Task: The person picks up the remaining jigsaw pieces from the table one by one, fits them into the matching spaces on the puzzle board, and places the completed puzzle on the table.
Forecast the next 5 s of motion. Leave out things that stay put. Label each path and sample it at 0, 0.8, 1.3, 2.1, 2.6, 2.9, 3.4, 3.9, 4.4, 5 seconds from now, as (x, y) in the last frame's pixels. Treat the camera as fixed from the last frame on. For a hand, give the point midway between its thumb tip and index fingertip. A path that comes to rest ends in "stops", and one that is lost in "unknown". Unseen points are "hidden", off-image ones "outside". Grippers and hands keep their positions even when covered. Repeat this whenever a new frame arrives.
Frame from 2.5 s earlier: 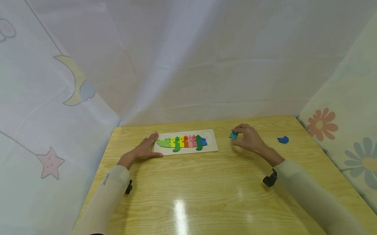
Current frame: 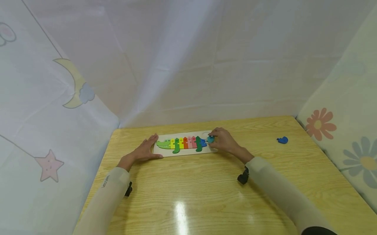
right hand: (213, 140) (211, 142) (211, 142) (217, 140) (223, 138) (226, 138) (235, 138) (245, 139) (254, 138) (268, 139)

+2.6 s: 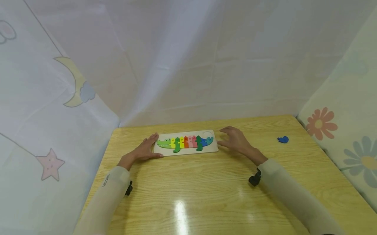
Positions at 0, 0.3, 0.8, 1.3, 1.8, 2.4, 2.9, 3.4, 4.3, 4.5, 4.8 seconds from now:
right hand: (223, 137) (227, 138) (235, 138) (245, 138) (255, 138) (269, 138) (277, 139) (282, 140) stops

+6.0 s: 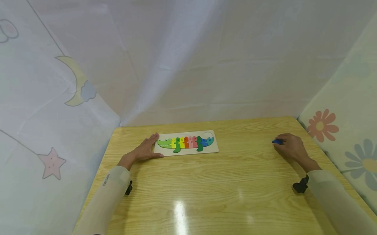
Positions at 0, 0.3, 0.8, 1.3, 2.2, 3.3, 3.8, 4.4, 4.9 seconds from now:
dark blue tail-shaped jigsaw piece: (278, 142) (275, 140) (269, 139) (263, 137) (248, 134) (232, 132) (226, 132) (219, 133) (215, 134)
right hand: (280, 142) (277, 141) (272, 140) (266, 139) (251, 136) (235, 134) (228, 133) (221, 134) (217, 135)

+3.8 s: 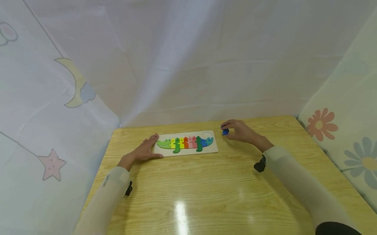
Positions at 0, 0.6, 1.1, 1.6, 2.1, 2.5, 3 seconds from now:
dark blue tail-shaped jigsaw piece: (226, 132) (219, 133) (214, 134) (211, 134) stops
right hand: (228, 133) (221, 134) (216, 135) stops

